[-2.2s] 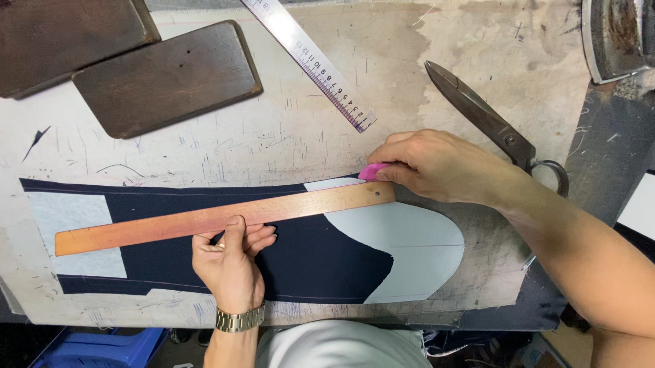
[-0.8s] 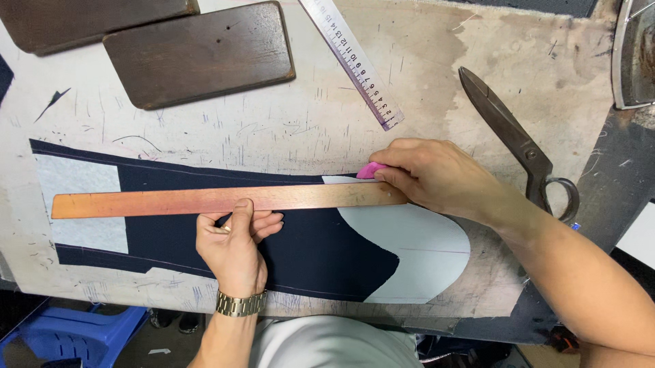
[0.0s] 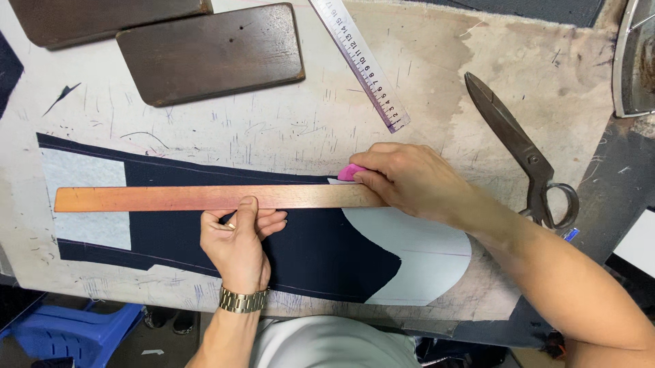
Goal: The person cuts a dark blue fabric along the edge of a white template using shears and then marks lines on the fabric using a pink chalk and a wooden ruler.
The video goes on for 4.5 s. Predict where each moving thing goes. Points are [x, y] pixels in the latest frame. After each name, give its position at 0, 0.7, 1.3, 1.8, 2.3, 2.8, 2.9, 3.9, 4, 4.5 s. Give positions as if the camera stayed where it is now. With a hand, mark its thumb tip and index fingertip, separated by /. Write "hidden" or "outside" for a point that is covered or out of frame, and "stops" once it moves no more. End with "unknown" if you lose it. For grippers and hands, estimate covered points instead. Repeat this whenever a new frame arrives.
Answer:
wooden ruler: [231, 197] [224, 195] [211, 192] [207, 191] [196, 189] [192, 188] [190, 189] [162, 180] [156, 178] [147, 175]
pink tailor's chalk: [352, 172] [341, 172] [333, 171] [314, 168] [313, 169] [284, 167] [285, 168] [257, 168] [257, 167] [235, 166]
left hand: [250, 198]/[234, 206] [244, 196]/[227, 205] [234, 192]/[219, 200] [233, 191]/[218, 199] [226, 189]/[211, 197] [224, 188]/[211, 197] [225, 189]/[211, 197] [205, 183]/[193, 187] [200, 182]/[188, 186] [196, 181]/[186, 184]
right hand: [356, 174]/[344, 165] [345, 178]/[333, 166] [337, 177]/[326, 164] [319, 171]/[307, 159] [315, 171]/[306, 160] [286, 170]/[279, 161] [285, 172]/[279, 162] [255, 172]/[252, 162] [255, 172]/[253, 162] [234, 170]/[231, 159]

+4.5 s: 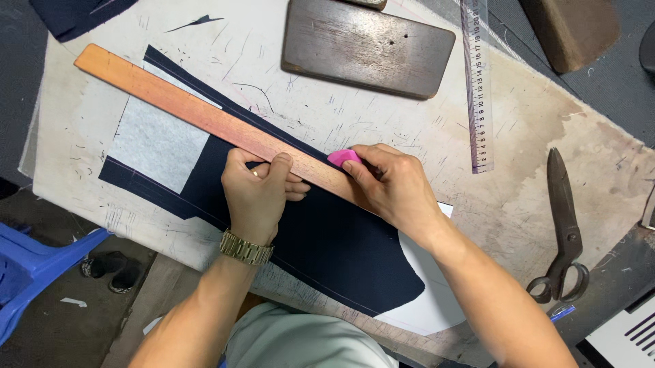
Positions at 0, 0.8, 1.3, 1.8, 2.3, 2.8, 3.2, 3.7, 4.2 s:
wooden ruler: [241, 134] [228, 124] [223, 121] [209, 113] [201, 109] [192, 105] [190, 102] [191, 103] [184, 98]
pink tailor's chalk: [343, 158] [334, 153] [291, 130] [285, 126] [283, 124] [274, 121] [229, 93] [206, 79] [206, 80]
left hand: [286, 157]/[269, 155] [272, 150]/[260, 148] [269, 149]/[258, 149] [257, 141]/[248, 139] [244, 134]/[236, 132] [238, 132]/[230, 130] [237, 130]/[230, 132] [231, 128]/[228, 130] [224, 125]/[221, 126]
right hand: [342, 162]/[340, 151] [331, 160]/[330, 150] [291, 135]/[291, 127] [282, 130]/[283, 122] [280, 131]/[281, 123] [272, 127]/[273, 118] [226, 101]/[228, 90] [201, 87]/[208, 76] [201, 86]/[207, 77]

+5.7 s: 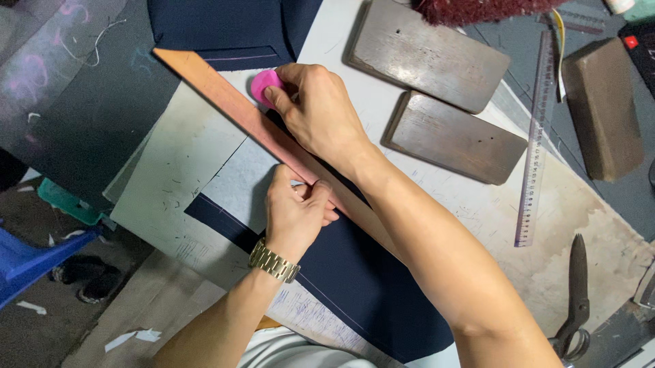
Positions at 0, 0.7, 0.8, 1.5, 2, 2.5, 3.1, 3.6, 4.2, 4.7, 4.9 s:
wooden ruler: [294, 155] [504, 363] [532, 336] [432, 367] [425, 359] outside outside [427, 366] outside outside outside
pink tailor's chalk: [266, 87] outside outside outside outside outside outside outside outside outside outside
left hand: [324, 186]/[310, 184] [513, 359]/outside [521, 357]/[529, 322] outside/[437, 361] [416, 362]/[428, 354] outside/[440, 363] outside/[435, 362] outside/[434, 359] outside/[438, 365] outside/[438, 366] outside/[433, 360]
right hand: [276, 93]/[287, 108] outside outside outside outside outside outside outside outside outside outside

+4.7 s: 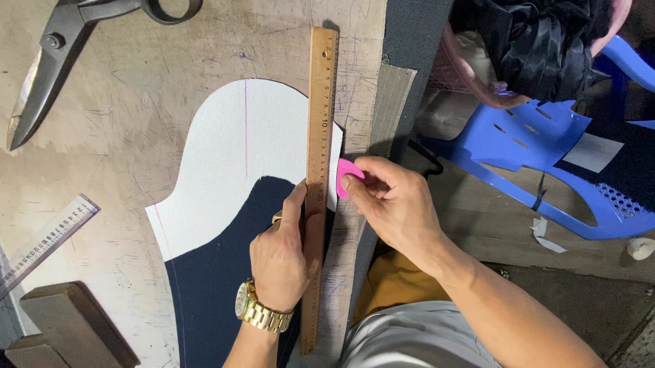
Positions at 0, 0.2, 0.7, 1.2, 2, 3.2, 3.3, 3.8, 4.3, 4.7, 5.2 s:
wooden ruler: [317, 189] [317, 193] [312, 232] [311, 242] [304, 269] [297, 303] [293, 316] [289, 329] [279, 351] [280, 357] [274, 363]
pink tailor's chalk: [348, 176] [348, 182] [350, 183] [344, 220] [341, 238] [334, 278] [334, 279] [331, 285] [328, 304] [328, 303] [320, 328]
left hand: [314, 216]/[305, 183] [313, 222]/[303, 191] [310, 262]/[300, 235] [308, 270]/[298, 241] [301, 298]/[292, 270] [294, 327]/[287, 297] [290, 335]/[284, 305] [286, 345]/[279, 317] [277, 365]/[271, 336] outside/[272, 339] outside/[266, 349]
right hand: [347, 178]/[346, 172] [348, 184]/[348, 185] [348, 187]/[347, 182] [343, 222]/[344, 223] [342, 240]/[342, 247] [334, 274]/[342, 295] [334, 275]/[343, 296] [329, 284]/[328, 294] [328, 299]/[337, 320] [327, 299]/[336, 319] [320, 324]/[328, 344]

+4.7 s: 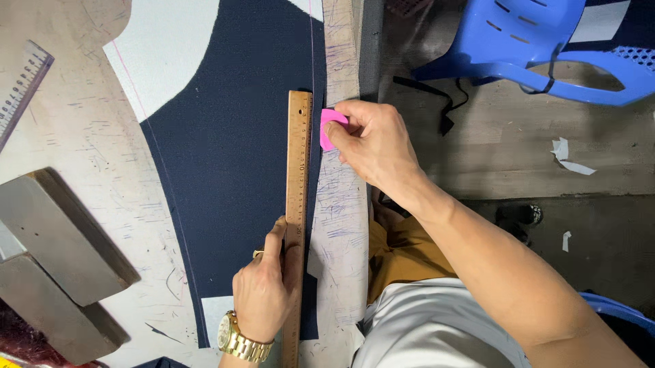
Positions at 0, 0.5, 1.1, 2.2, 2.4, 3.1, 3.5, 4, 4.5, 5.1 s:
wooden ruler: [295, 237] [289, 246] [287, 254] [286, 284] [285, 284] [283, 288] [285, 285] stops
pink tailor's chalk: [333, 128] [329, 165] [319, 216] [313, 257] [311, 265] [314, 265] [318, 244] [313, 276] [314, 269] [311, 276]
left hand: [296, 249]/[282, 220] [287, 264]/[278, 232] [286, 272]/[277, 244] [282, 306]/[277, 277] stops
right hand: [331, 127]/[345, 142] [329, 164]/[342, 179] [319, 213]/[326, 229] [313, 259]/[307, 255] [311, 268]/[306, 267] [314, 266]/[310, 261] [316, 242]/[315, 233] [310, 274]/[306, 271] [315, 268]/[312, 266] [311, 274]/[309, 272]

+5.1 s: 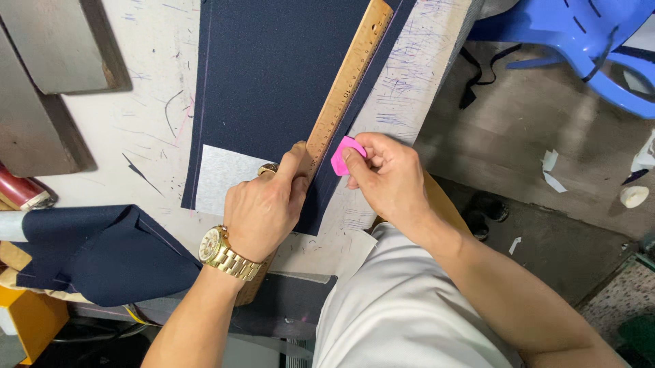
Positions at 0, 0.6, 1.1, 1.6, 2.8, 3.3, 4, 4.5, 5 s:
wooden ruler: [314, 155] [312, 156] [313, 155] [312, 159] [296, 206] [294, 211] [270, 234] outside outside
pink tailor's chalk: [347, 155] [345, 164] [345, 164] [333, 191] [326, 214] [322, 219] [423, 223] outside outside
left hand: [301, 184]/[304, 148] [301, 185]/[302, 151] [300, 190]/[301, 156] [300, 190]/[300, 156] [287, 230]/[285, 199] [287, 235]/[284, 204] [265, 259]/[261, 241] outside/[385, 20] outside
right hand: [348, 152]/[346, 150] [344, 166]/[343, 161] [343, 164]/[344, 162] [328, 191]/[329, 191] [323, 214]/[323, 207] [317, 219]/[319, 220] [422, 231]/[412, 220] outside outside

